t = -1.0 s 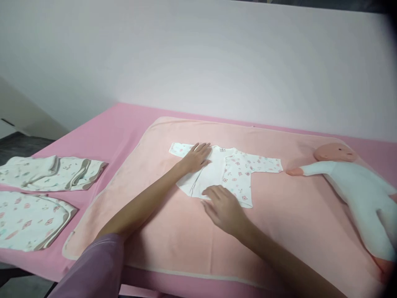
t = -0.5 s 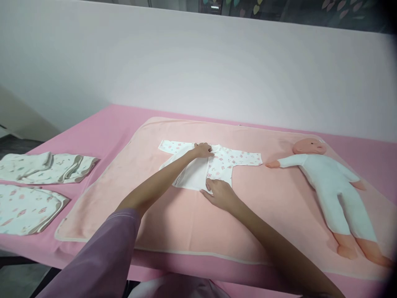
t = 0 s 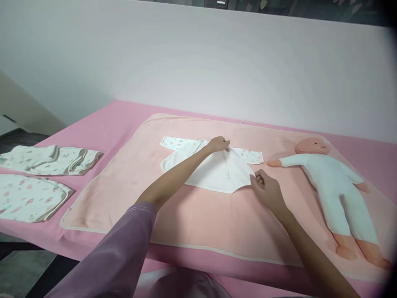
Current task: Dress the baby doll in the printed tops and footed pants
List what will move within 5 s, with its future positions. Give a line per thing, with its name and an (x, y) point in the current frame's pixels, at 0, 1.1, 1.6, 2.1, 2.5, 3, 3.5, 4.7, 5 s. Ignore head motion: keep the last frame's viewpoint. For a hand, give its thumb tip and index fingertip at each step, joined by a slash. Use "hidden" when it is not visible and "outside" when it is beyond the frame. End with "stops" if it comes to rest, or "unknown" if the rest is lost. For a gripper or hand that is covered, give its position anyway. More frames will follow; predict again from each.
white printed baby top: (214, 168) (210, 165) (210, 165) (210, 165) (210, 165) (190, 170) (197, 169) (193, 168) (184, 167)
baby doll with white body: (329, 176) (329, 176) (325, 173) (267, 159) (216, 156) (211, 166) (217, 161) (214, 158) (207, 155)
left hand: (229, 143)/(226, 150) (270, 169)/(268, 161) (294, 167)/(290, 161) (233, 148)/(227, 145) (192, 147)/(190, 144) (181, 159)/(182, 157) (198, 154)/(193, 149) (191, 136)/(191, 139) (195, 134)/(194, 135)

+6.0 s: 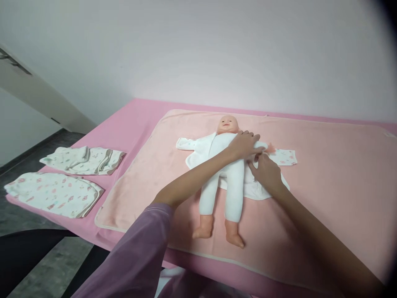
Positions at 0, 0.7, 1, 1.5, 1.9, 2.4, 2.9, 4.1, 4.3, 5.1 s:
white printed baby top: (253, 184) (260, 166) (259, 165) (250, 166) (257, 158) (228, 162) (229, 162) stops
baby doll with white body: (226, 156) (224, 160) (226, 159) (229, 162) (229, 165) stops
left hand: (263, 148)/(256, 143) (258, 147)/(250, 146) (262, 148)/(257, 143) (234, 137)/(238, 134) (194, 158)/(186, 160) (206, 181)/(205, 171) (193, 185)/(194, 179) (175, 146)/(180, 138) (176, 142)/(178, 137) (198, 185)/(198, 182)
right hand: (249, 161)/(254, 162) (273, 143)/(275, 148) (270, 143)/(276, 150) (254, 148)/(256, 153) (266, 180)/(277, 185) (246, 191)/(248, 184) (264, 201)/(259, 193) (291, 169)/(285, 151) (293, 166)/(289, 146) (261, 198)/(261, 195)

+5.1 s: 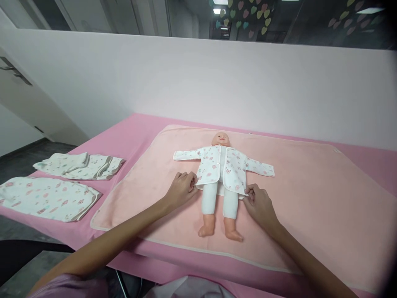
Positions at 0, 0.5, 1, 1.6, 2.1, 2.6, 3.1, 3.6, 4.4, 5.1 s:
white printed baby top: (223, 167) (222, 161) (221, 169) (222, 171) (222, 172) (217, 171) (218, 170) (217, 168) (222, 162) (247, 174)
left hand: (194, 187)/(195, 185) (218, 178)/(217, 179) (213, 148)/(213, 148) (220, 147)/(225, 146) (214, 145)/(218, 147) (205, 145)/(200, 155) (186, 153)/(181, 156) (181, 146)/(177, 146) (214, 184)/(213, 181) (171, 168)/(166, 174)
right hand: (247, 199)/(247, 195) (226, 180)/(227, 182) (234, 153)/(232, 149) (231, 146)/(229, 146) (234, 149)/(230, 150) (220, 154)/(215, 149) (220, 154)/(216, 151) (224, 155)/(223, 153) (225, 182)/(225, 182) (276, 191)/(280, 196)

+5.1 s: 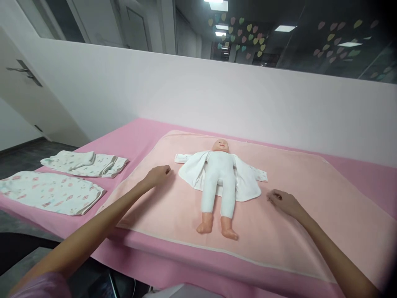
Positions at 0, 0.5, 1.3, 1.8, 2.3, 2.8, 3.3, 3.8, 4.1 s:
white printed baby top: (244, 178) (244, 181) (245, 178) (244, 176) (242, 181) (204, 167) stops
pink-printed baby pants: (53, 192) (53, 192) (53, 192) (53, 192) (53, 192) (53, 192) (42, 192) (144, 269) outside
left hand: (174, 168)/(169, 174) (213, 152)/(207, 154) (214, 149)/(212, 150) (210, 151)/(203, 155) (215, 151)/(213, 158) (144, 169)/(136, 162) (87, 192)/(76, 200) outside outside/(213, 294)
right hand: (270, 194)/(274, 199) (235, 156)/(237, 157) (234, 154)/(232, 154) (237, 156)/(239, 160) (231, 152)/(228, 160) (232, 258)/(220, 242) outside unknown

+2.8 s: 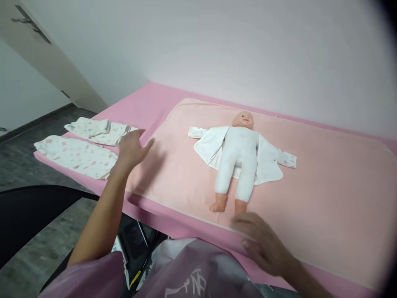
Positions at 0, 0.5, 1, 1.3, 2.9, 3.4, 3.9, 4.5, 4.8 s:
pink-printed baby pants: (78, 156) (65, 157) (159, 233) (225, 288) (265, 147) (266, 144) (269, 139) (263, 148) (264, 150)
left hand: (153, 142)/(145, 133) (100, 161)/(91, 169) outside outside/(221, 271) (276, 92)/(282, 105) (280, 85)/(289, 100) (270, 85)/(271, 98) (303, 101)/(283, 113) (297, 101)/(286, 112)
right hand: (243, 243)/(231, 228) (219, 282)/(212, 275) unknown

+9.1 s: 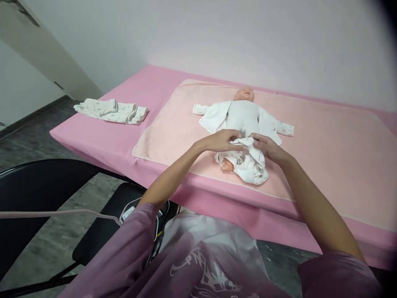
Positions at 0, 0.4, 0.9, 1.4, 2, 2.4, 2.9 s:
pink-printed baby pants: (245, 161) (247, 154) (246, 152) (244, 147) (244, 149) (247, 148) (248, 148)
left hand: (245, 149)/(240, 145) (251, 142)/(249, 140) (249, 139)/(251, 145) (256, 129)/(254, 138) (247, 141)/(250, 145) (248, 145)/(246, 152) (247, 141)/(246, 148)
right hand: (251, 143)/(248, 144) (257, 139)/(254, 143) (258, 145)/(253, 150) (255, 162)/(243, 153) (253, 153)/(241, 145) (256, 146)/(247, 146) (260, 155)/(246, 154)

